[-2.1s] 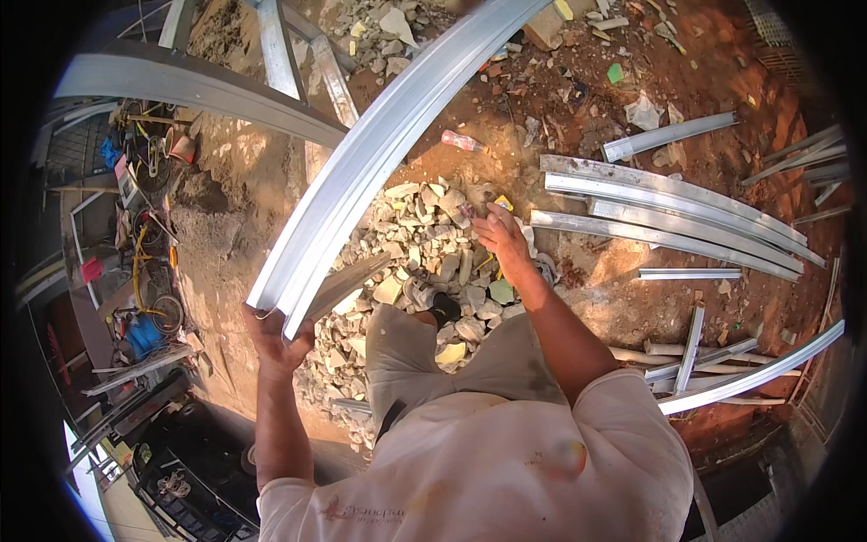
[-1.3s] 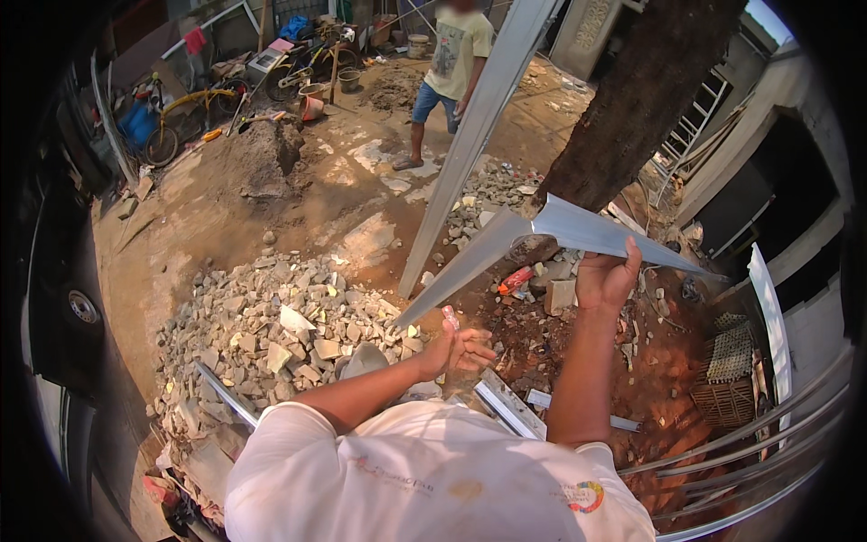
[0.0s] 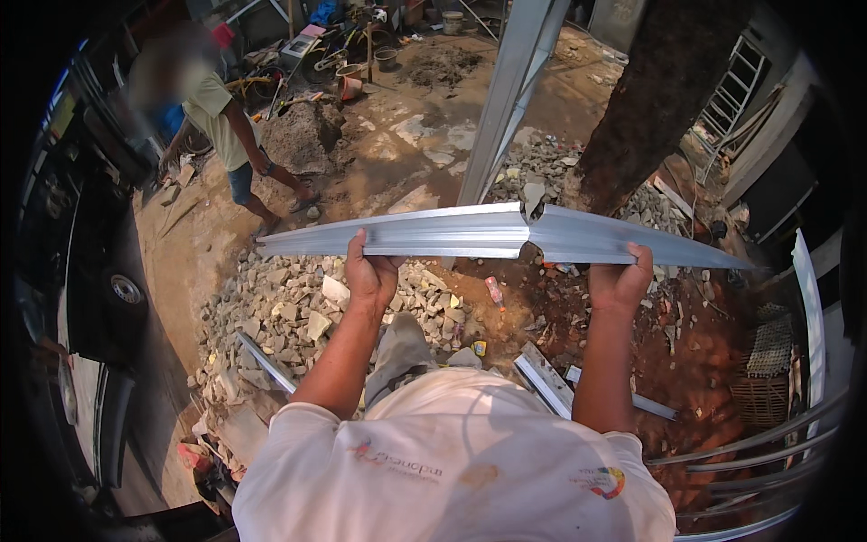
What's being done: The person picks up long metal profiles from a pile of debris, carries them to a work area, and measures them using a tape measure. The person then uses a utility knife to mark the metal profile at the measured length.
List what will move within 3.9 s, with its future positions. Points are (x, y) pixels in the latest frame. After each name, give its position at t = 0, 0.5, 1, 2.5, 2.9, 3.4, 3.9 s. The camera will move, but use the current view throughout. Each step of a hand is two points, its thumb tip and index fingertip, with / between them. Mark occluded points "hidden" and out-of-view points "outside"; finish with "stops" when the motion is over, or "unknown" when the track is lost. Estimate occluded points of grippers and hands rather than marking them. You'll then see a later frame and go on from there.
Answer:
long silver metal channel: (630, 244) (648, 274) (631, 244) (641, 240) (641, 246) (628, 249) (643, 248)
short silver metal channel offcut: (400, 234) (443, 222) (311, 219) (415, 208) (428, 202) (305, 219) (471, 224)
left hand: (360, 230)/(376, 222) (418, 201)/(435, 191) (262, 213)/(288, 189) (382, 195)/(408, 189) (394, 188)/(417, 181) (309, 212)/(331, 201) (449, 206)/(477, 208)
right hand: (630, 244)/(628, 225) (632, 272)/(634, 252) (609, 242)/(610, 226) (629, 239)/(625, 218) (623, 246)/(620, 225) (587, 248)/(590, 233) (617, 248)/(617, 227)

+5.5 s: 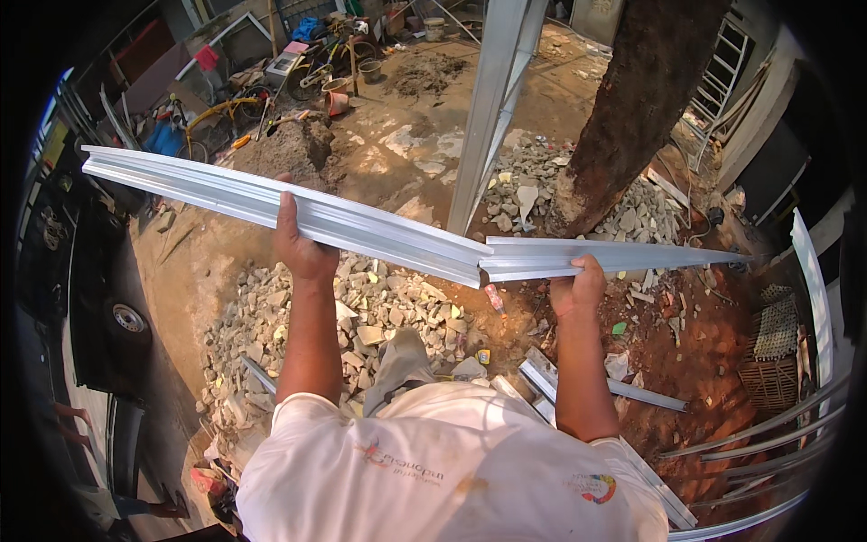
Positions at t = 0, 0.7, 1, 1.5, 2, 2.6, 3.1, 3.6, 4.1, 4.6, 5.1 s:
long silver metal channel: (610, 256) (613, 263) (610, 273) (617, 310) (649, 312) (679, 312) (599, 308) (602, 295) (607, 301) (611, 302) (624, 308)
short silver metal channel offcut: (287, 207) (396, 256) (369, 236) (586, 177) (596, 323) (605, 344) (563, 372) (543, 441) (557, 479) (599, 491) (601, 485)
left hand: (286, 197)/(295, 176) (376, 241)/(386, 237) (367, 228)/(371, 228) (444, 235)/(438, 221) (545, 337)/(540, 326) (541, 338)/(539, 330) (510, 321)/(514, 321) (499, 305)/(507, 307) (497, 314)/(501, 315) (498, 316)/(502, 317) (507, 326)/(520, 328)
right hand: (577, 260)/(580, 244) (594, 266)/(591, 244) (580, 278)/(578, 258) (517, 321)/(528, 308) (537, 338)/(513, 323) (505, 332)/(507, 322) (500, 343)/(505, 341) (522, 429)/(518, 432) (529, 463)/(527, 474) (563, 470)/(557, 488) (513, 432)/(518, 436)

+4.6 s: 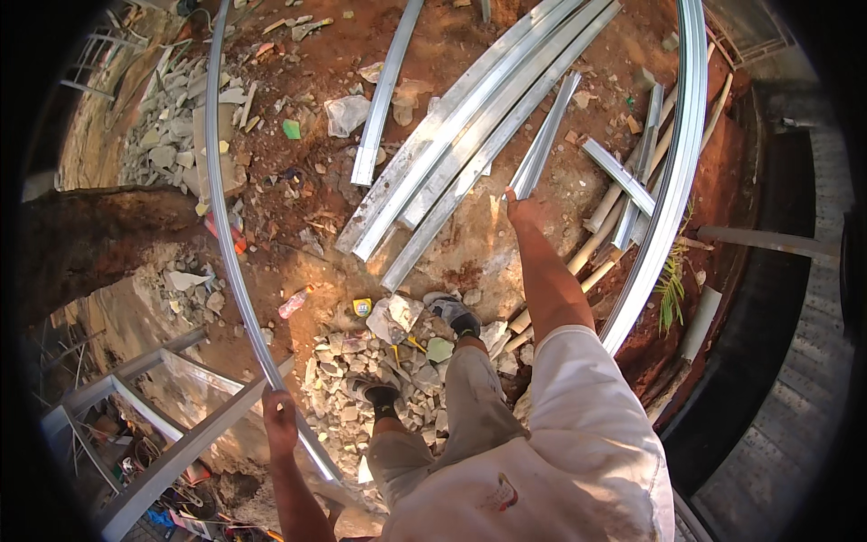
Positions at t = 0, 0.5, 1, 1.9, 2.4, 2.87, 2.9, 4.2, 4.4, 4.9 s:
long silver metal channel: (221, 217) (208, 221) (154, 310) (261, 427) (255, 502) (172, 477) (171, 478) hidden (164, 443) (239, 310)
short silver metal channel offcut: (542, 142) (524, 124) stops
left hand: (291, 405)/(291, 403) (296, 411)/(291, 395) (333, 478)/(302, 464) outside (291, 541)/outside outside outside unknown
right hand: (502, 194)/(531, 193) (447, 305)/(454, 286) (323, 260)/(325, 238) (182, 252)/(199, 249) (202, 445)/(207, 434) (121, 338)/(132, 333) (121, 339)/(132, 330) outside/(161, 533) (230, 485)/(232, 470) (304, 416)/(314, 405)

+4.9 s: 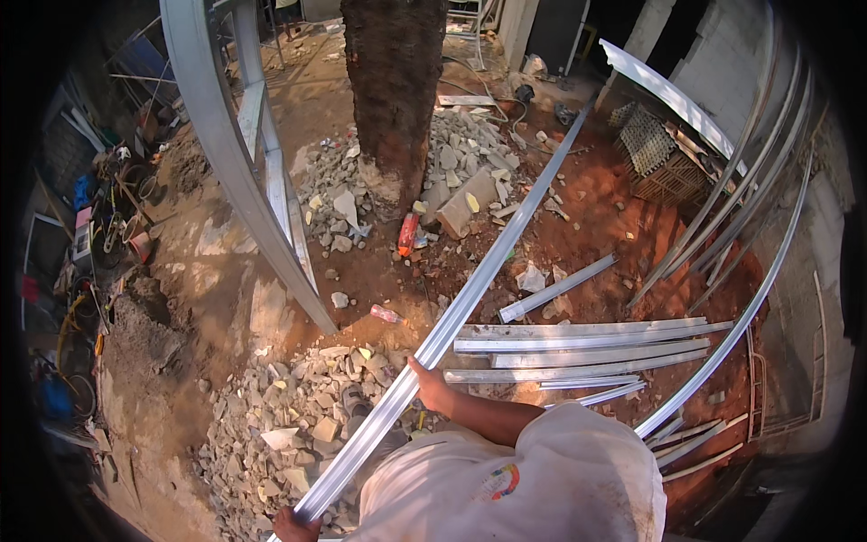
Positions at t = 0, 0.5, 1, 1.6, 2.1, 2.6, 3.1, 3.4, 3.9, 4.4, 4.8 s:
long silver metal channel: (474, 289) (469, 282) (455, 261) (440, 279) (438, 274) (439, 280) (433, 289) (434, 290) (435, 273) (408, 308) (405, 308)
left hand: (317, 520)/(292, 510) (316, 512)/(291, 501) (313, 465)/(287, 444) (318, 466)/(307, 455) (392, 338)/(385, 324) (364, 382)/(362, 367) (347, 407)/(345, 392) (351, 399)/(349, 384) (362, 383)/(357, 370) (356, 373)/(350, 362) (359, 377)/(349, 356)
right hand: (407, 358)/(408, 363) (400, 360)/(400, 363) (442, 275)/(440, 286) (438, 286)/(440, 293) (426, 287)/(433, 283) (425, 300)/(447, 284) (412, 313)/(415, 306) (416, 305)/(421, 297) (405, 316)/(427, 313) (404, 392)/(413, 386) (418, 413)/(426, 405)

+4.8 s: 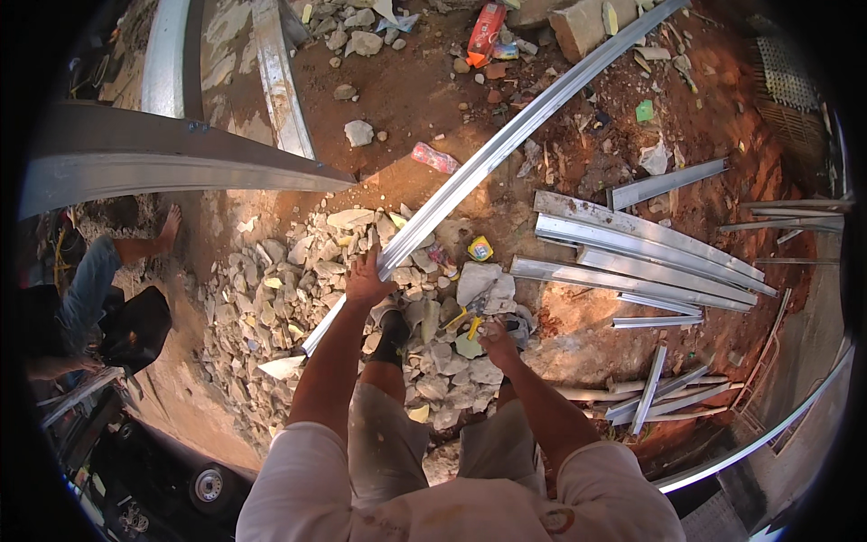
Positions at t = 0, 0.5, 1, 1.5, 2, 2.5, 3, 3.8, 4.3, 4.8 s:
long silver metal channel: (481, 165) (647, 52) stops
pair of long nested silver metal channels: (769, 436) (769, 436) (762, 448) (767, 426) (745, 433) (709, 454) (714, 464) (717, 470) (734, 460) (741, 459)
left hand: (394, 286)/(376, 247) (323, 310)/(315, 278) (297, 290)/(288, 270) (492, 287)/(488, 269) (512, 280)/(506, 252) (420, 310)/(420, 268) (514, 339)/(512, 303) (627, 320)/(627, 288) (631, 272)/(629, 252) (619, 224)/(613, 207)
right hand: (478, 338)/(488, 320) (561, 370)/(573, 349) (686, 447)/(699, 452) (684, 447)/(676, 448) (685, 444)/(682, 447) (687, 450)/(679, 456) (687, 456)/(679, 453) (686, 456)/(680, 455) (685, 457)/(674, 462) (693, 464)/(680, 462)

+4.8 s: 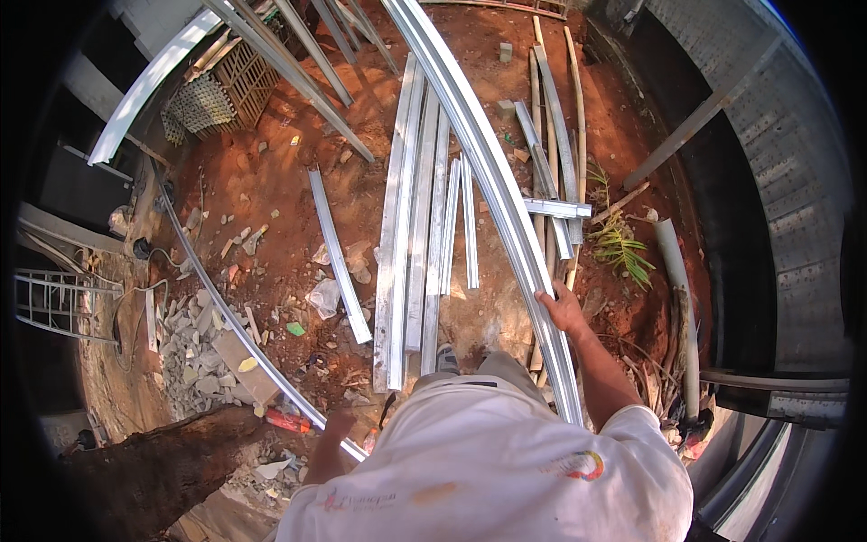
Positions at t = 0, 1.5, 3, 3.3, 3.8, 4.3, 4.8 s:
pair of long nested silver metal channels: (519, 237) (545, 302) (554, 321) (568, 343) (564, 343) (559, 343) (554, 342)
left hand: (356, 417)/(351, 413) (521, 272)/(540, 248) (521, 257)/(543, 241) (526, 249)/(542, 232) (535, 254)/(546, 235) (525, 249)/(538, 229) (523, 257)/(530, 240)
right hand: (538, 294)/(550, 286) (544, 333)/(556, 326) (578, 345)/(588, 342) (575, 444)/(569, 443) (564, 434)/(561, 428) stops

